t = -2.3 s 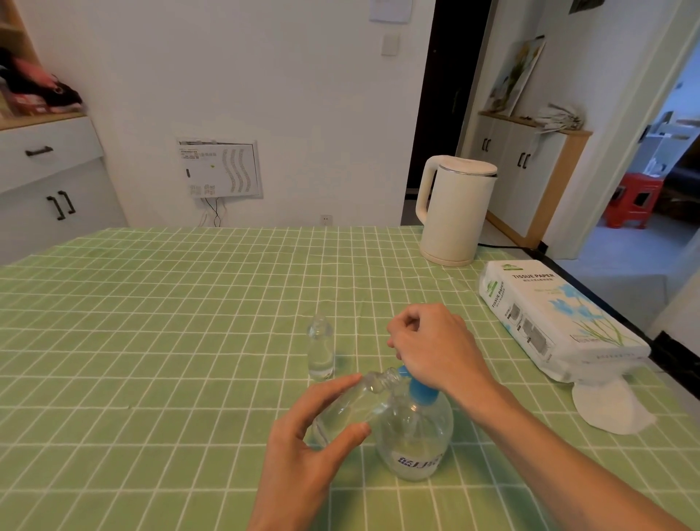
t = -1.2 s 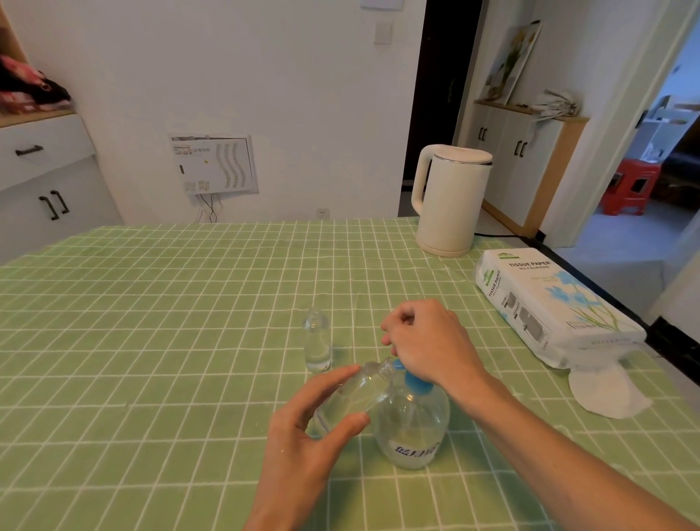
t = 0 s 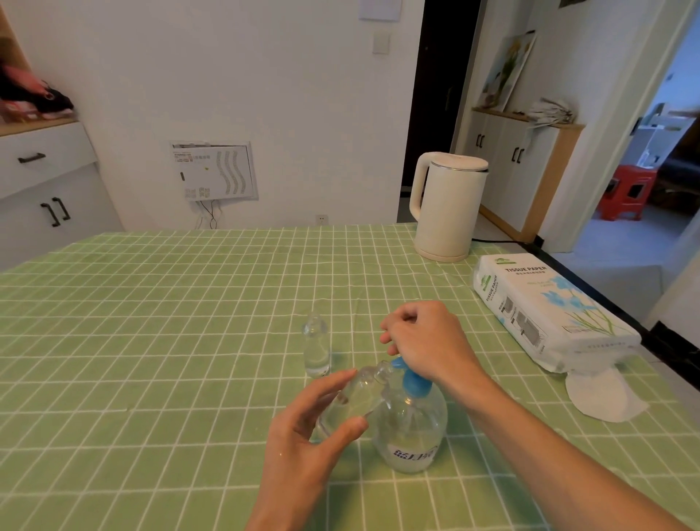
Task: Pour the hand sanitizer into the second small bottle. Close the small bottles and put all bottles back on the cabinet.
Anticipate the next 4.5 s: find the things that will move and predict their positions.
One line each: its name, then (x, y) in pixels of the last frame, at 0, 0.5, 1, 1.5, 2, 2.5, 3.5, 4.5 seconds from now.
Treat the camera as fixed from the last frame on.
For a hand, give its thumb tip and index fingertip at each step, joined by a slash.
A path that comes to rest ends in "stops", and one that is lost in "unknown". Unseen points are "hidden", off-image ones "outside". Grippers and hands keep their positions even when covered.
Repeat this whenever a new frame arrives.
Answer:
clear sanitizer bottle with blue pump: (410, 422) (411, 420) (408, 416) (396, 344) stops
small clear plastic bottle: (353, 401) (344, 395) (335, 409) (338, 408) (334, 404) (335, 416) (333, 443) (336, 439)
small translucent white bottle cap: hidden hidden (488, 384) (488, 384) (491, 389) (495, 395) (371, 420) (371, 414)
left hand: (368, 425)/(358, 373) (357, 433)/(344, 371) (351, 435)/(336, 380) (351, 433)/(333, 379) (346, 434)/(332, 385) (348, 442)/(334, 392) (356, 462)/(349, 402) (357, 460)/(351, 401)
right hand: (390, 320)/(386, 337) (409, 276)/(385, 309) (384, 456)/(399, 375) (372, 367)/(391, 316) (445, 372)/(455, 327) (489, 395)/(485, 388) (365, 425)/(368, 403) (367, 414)/(374, 404)

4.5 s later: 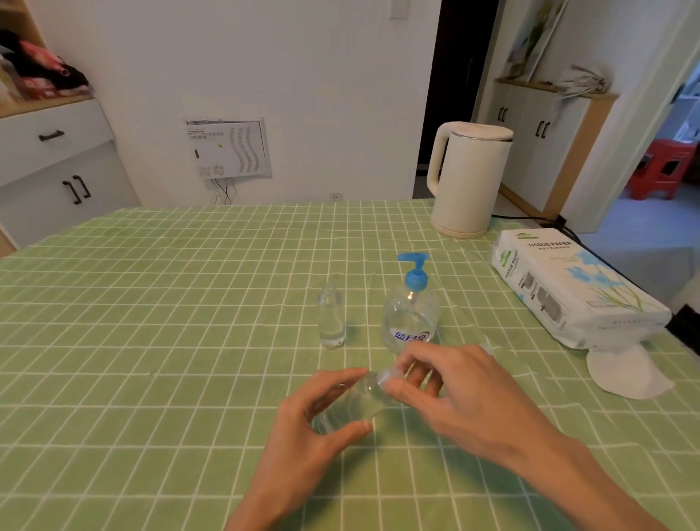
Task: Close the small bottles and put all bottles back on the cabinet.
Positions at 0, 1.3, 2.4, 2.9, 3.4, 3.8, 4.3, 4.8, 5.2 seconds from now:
small clear plastic bottle: (352, 404) (271, 335) stops
small clear plastic bottle: (331, 317) (331, 317) (331, 315) (359, 386) (359, 409) stops
small translucent white bottle cap: (388, 379) (264, 305) (261, 299) stops
small translucent white bottle cap: (486, 346) (486, 346) (480, 354) (415, 357) (403, 385) (400, 389) (398, 388) (392, 387) (388, 388)
left hand: (372, 426)/(367, 369) (275, 346)/(269, 313) (342, 325)/(329, 305) (374, 408)/(369, 369) (376, 430)/(371, 384) (379, 433)/(371, 387) (380, 435)/(374, 389) (372, 435)/(369, 392) (369, 435)/(364, 392)
right hand: (383, 381)/(390, 372) (481, 345)/(478, 315) (470, 358)/(469, 350) (413, 369)/(411, 352) (407, 389)/(389, 375) (399, 399)/(386, 361) (392, 387)/(390, 365) (392, 388)/(389, 375) (385, 391)/(382, 372)

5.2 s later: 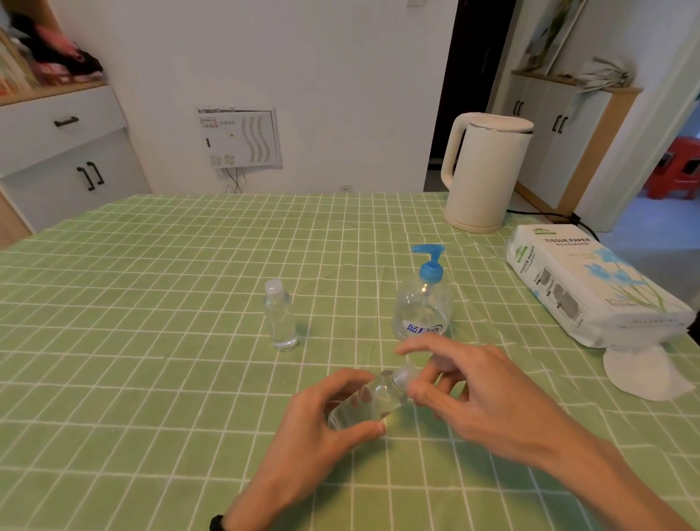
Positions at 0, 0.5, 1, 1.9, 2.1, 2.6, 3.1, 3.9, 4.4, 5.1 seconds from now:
clear sanitizer bottle with blue pump: (423, 305) (423, 305) (423, 305) (406, 311) (366, 325) outside outside hidden hidden hidden
small clear plastic bottle: (281, 321) (281, 321) (281, 321) (253, 337) (216, 381) outside hidden hidden hidden hidden
small clear plastic bottle: (366, 402) (367, 400) (321, 377) (281, 327) (250, 363) outside hidden hidden hidden hidden
small translucent white bottle cap: (275, 287) (275, 287) (275, 287) (244, 308) (200, 347) hidden hidden hidden hidden hidden
small translucent white bottle cap: (406, 379) (406, 376) (331, 350) (277, 296) (238, 324) outside hidden hidden hidden hidden
left hand: (380, 425)/(376, 383) (382, 423)/(379, 382) (339, 409)/(324, 367) (292, 348)/(283, 321) (265, 386)/(250, 354) outside unknown
right hand: (399, 382)/(396, 363) (398, 385)/(389, 361) (402, 355)/(402, 329) (381, 342)/(409, 298) (347, 369)/(367, 301) outside unknown

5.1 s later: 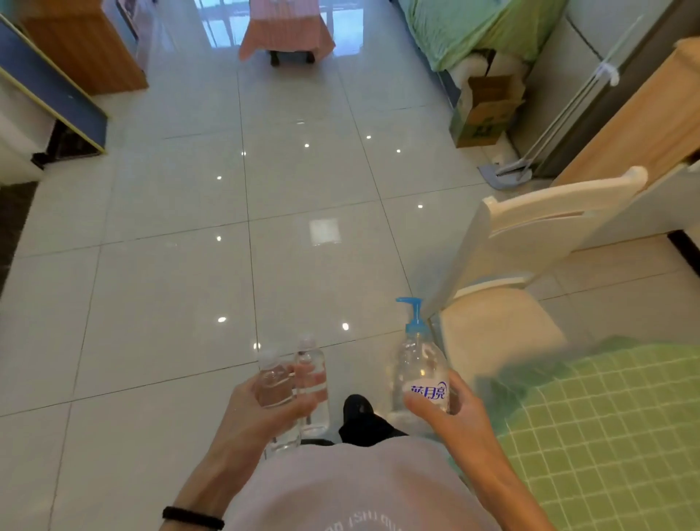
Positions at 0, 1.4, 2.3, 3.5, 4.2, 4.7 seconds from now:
clear sanitizer bottle with blue pump: (422, 372) (463, 112) (594, 38) outside outside outside
small clear plastic bottle: (278, 405) (399, 74) (541, 22) outside outside outside
small clear plastic bottle: (312, 389) (417, 79) (556, 28) outside outside outside
small translucent white bottle cap: (268, 358) (408, 61) (559, 12) outside outside outside
small translucent white bottle cap: (306, 343) (428, 66) (577, 19) outside outside outside
left hand: (316, 398)/(308, 368) (415, 80)/(421, 86) (550, 30)/(560, 30) outside outside outside
right hand: (402, 397)/(413, 374) (449, 114)/(466, 108) (585, 25)/(597, 49) outside outside outside

